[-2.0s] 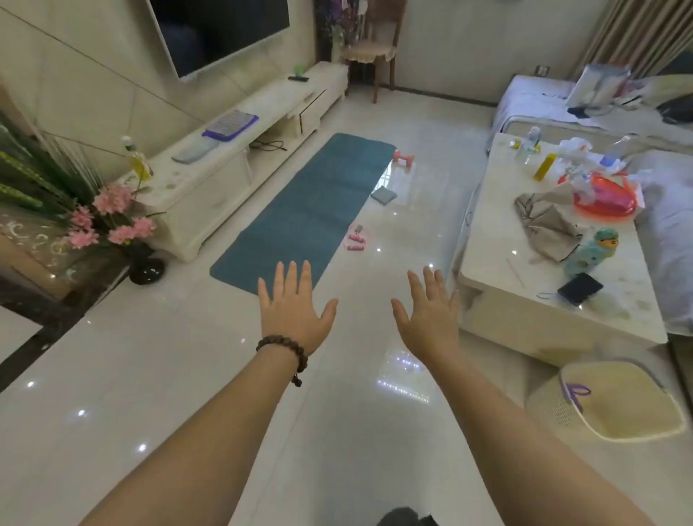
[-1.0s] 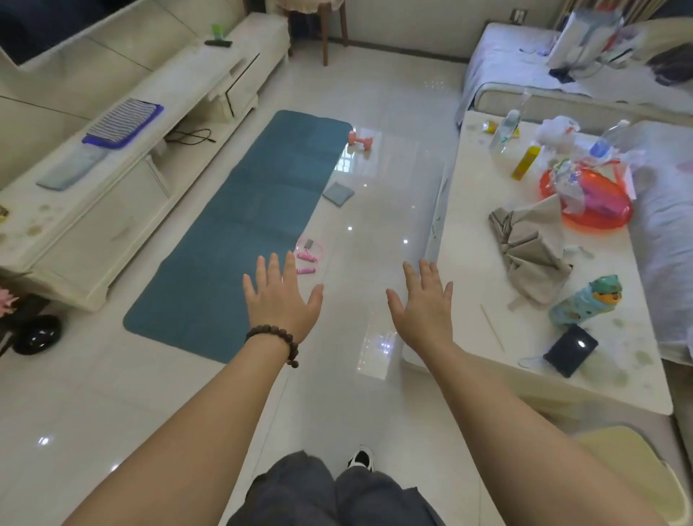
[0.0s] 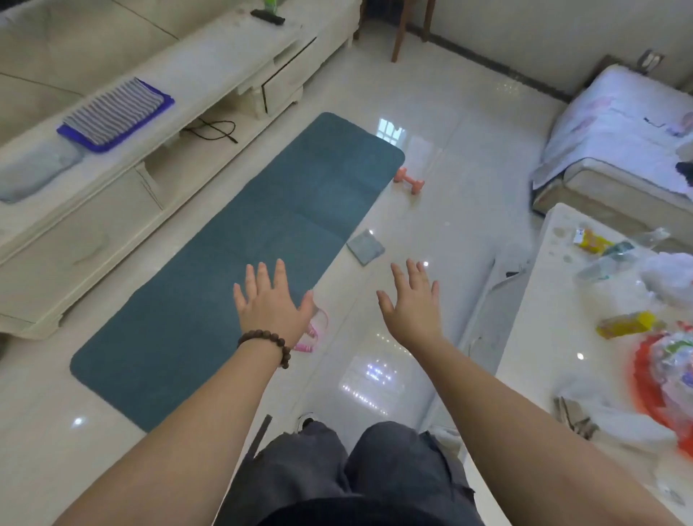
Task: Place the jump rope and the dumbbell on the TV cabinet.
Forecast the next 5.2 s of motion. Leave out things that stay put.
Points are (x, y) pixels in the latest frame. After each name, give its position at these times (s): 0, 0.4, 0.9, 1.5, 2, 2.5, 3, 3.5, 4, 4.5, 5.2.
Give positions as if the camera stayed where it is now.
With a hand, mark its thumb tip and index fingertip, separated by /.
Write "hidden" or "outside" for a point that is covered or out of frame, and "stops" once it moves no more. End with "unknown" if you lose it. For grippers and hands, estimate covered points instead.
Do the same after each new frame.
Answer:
pink jump rope: (312, 331) (312, 331) (312, 331) (312, 331) (305, 325) (301, 312) (312, 232) (382, 158) (445, 113) (430, 100) (405, 162)
left hand: (306, 288)/(275, 258) (297, 238)/(261, 228) (316, 243)/(285, 254) (307, 321)/(289, 334) (306, 325)/(300, 334) (304, 311)/(285, 314) (317, 234)/(289, 225) (385, 160)/(362, 140) (447, 110)/(429, 95) (434, 99)/(416, 87) (407, 159)/(392, 155)
right hand: (384, 288)/(398, 261) (354, 211)/(356, 190) (346, 200)/(337, 187) (317, 279)/(309, 270) (317, 290)/(308, 284) (315, 282)/(307, 275) (345, 209)/(337, 197) (437, 144)/(435, 132) (491, 103)/(488, 93) (467, 94)/(462, 89) (419, 156)/(417, 153)

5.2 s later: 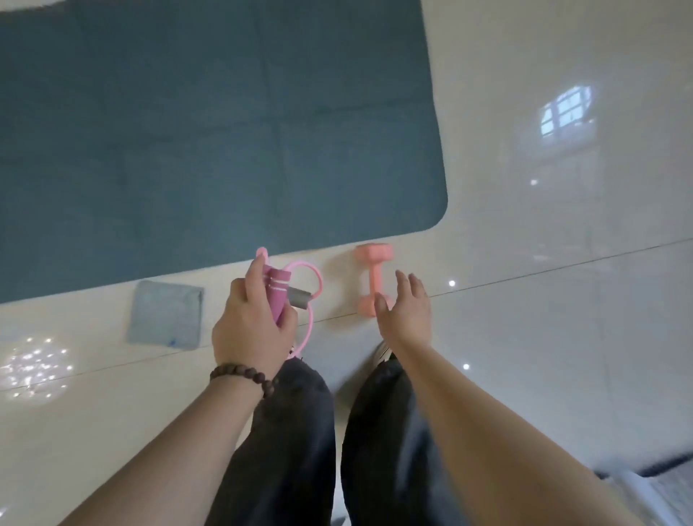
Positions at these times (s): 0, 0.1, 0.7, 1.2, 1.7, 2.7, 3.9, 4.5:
pink jump rope: (286, 297) (291, 290) (287, 266) hidden hidden hidden hidden outside
pink dumbbell: (375, 279) (375, 279) (388, 274) outside hidden hidden hidden outside
left hand: (284, 305)/(261, 254) (288, 298)/(269, 257) (288, 271)/(267, 230) unknown
right hand: (381, 293)/(402, 272) (370, 289)/(393, 270) (385, 285)/(390, 288) outside unknown

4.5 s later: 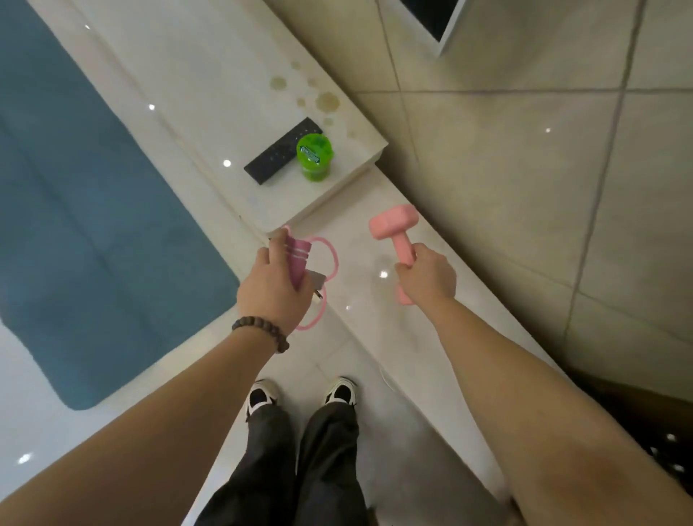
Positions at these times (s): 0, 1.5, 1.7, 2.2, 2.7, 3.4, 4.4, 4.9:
pink jump rope: (304, 271) (335, 247) (332, 250) (333, 246) (338, 235) (345, 233) (340, 240) (343, 240)
pink dumbbell: (403, 249) (376, 212) (376, 212) (376, 212) (387, 196) (388, 196) (386, 198) (385, 201)
left hand: (307, 270)/(284, 229) (337, 254)/(291, 240) (344, 271)/(314, 234) (338, 285)/(338, 266) (355, 267)/(347, 242) (332, 263)/(325, 258) (333, 276)/(320, 263) (326, 275)/(312, 253)
right hand: (404, 263)/(410, 265) (378, 246)/(393, 212) (378, 248)/(392, 211) (380, 246)/(394, 222) (387, 230)/(404, 207) (387, 231)/(404, 208) (386, 232)/(402, 204) (388, 230)/(413, 198)

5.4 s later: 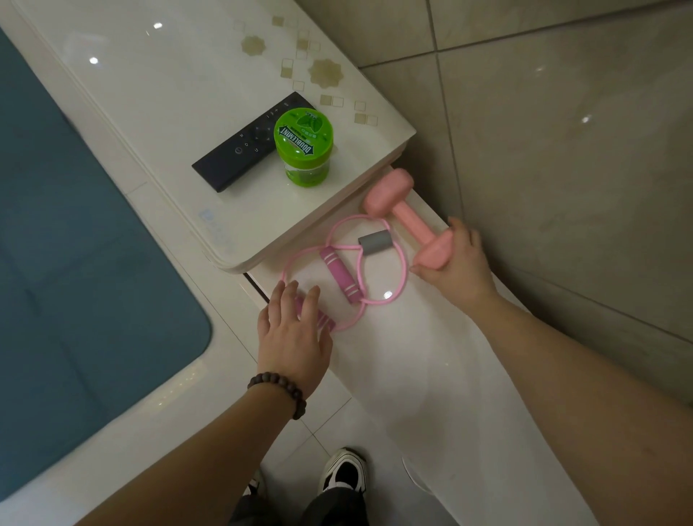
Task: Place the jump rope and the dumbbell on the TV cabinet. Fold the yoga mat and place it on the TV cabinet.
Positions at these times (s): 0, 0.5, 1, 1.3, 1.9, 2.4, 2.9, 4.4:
left hand: (327, 327)/(312, 290) (331, 312)/(312, 271) (310, 319)/(275, 256) outside/(15, 325) unknown
right hand: (412, 267)/(450, 219) (414, 258)/(451, 213) (445, 271)/(483, 215) (568, 428)/(580, 268) unknown

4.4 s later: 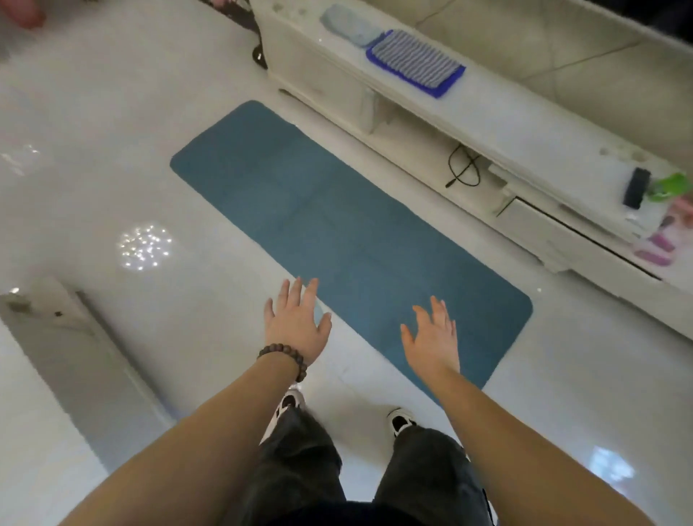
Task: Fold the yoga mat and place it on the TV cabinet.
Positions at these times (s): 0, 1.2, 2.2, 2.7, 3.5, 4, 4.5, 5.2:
teal and green yoga mat: (344, 233) (344, 233) (354, 243) (358, 230) (389, 227) (394, 238) (408, 247) (381, 232)
left hand: (325, 308)/(311, 275) (363, 317)/(367, 301) (353, 307)/(364, 304) (374, 268)/(375, 267) (405, 261)/(413, 245) (406, 274)/(411, 258) (403, 274)/(415, 262) (414, 286)/(422, 277)
right hand: (406, 322)/(417, 304) (401, 342)/(410, 335) (393, 342)/(392, 329) (428, 301)/(427, 300) (462, 247)/(463, 246) (413, 274)/(419, 263) (429, 290)/(428, 275) (481, 332)/(500, 338)

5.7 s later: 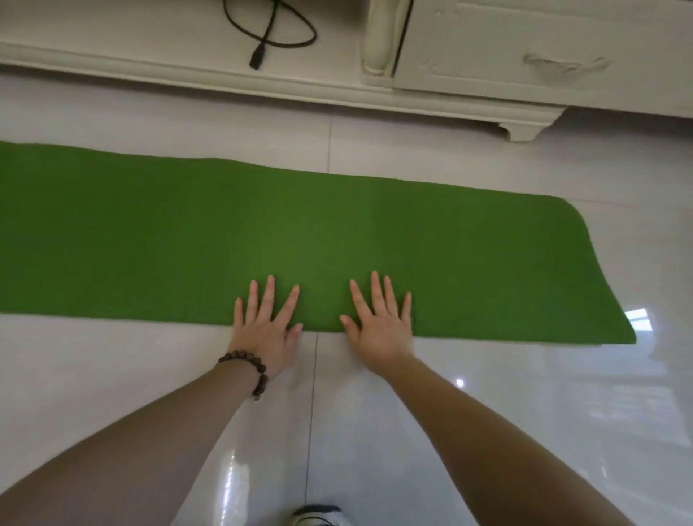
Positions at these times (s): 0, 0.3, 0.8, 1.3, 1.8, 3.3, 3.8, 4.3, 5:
left hand: (303, 318)/(295, 282) (215, 306)/(164, 277) (215, 305)/(167, 277) (204, 313)/(164, 277) outside outside outside outside outside
right hand: (343, 311)/(354, 277) (232, 313)/(231, 280) (199, 225)/(195, 196) (225, 293)/(221, 265) (61, 414)/(73, 366) outside outside outside outside

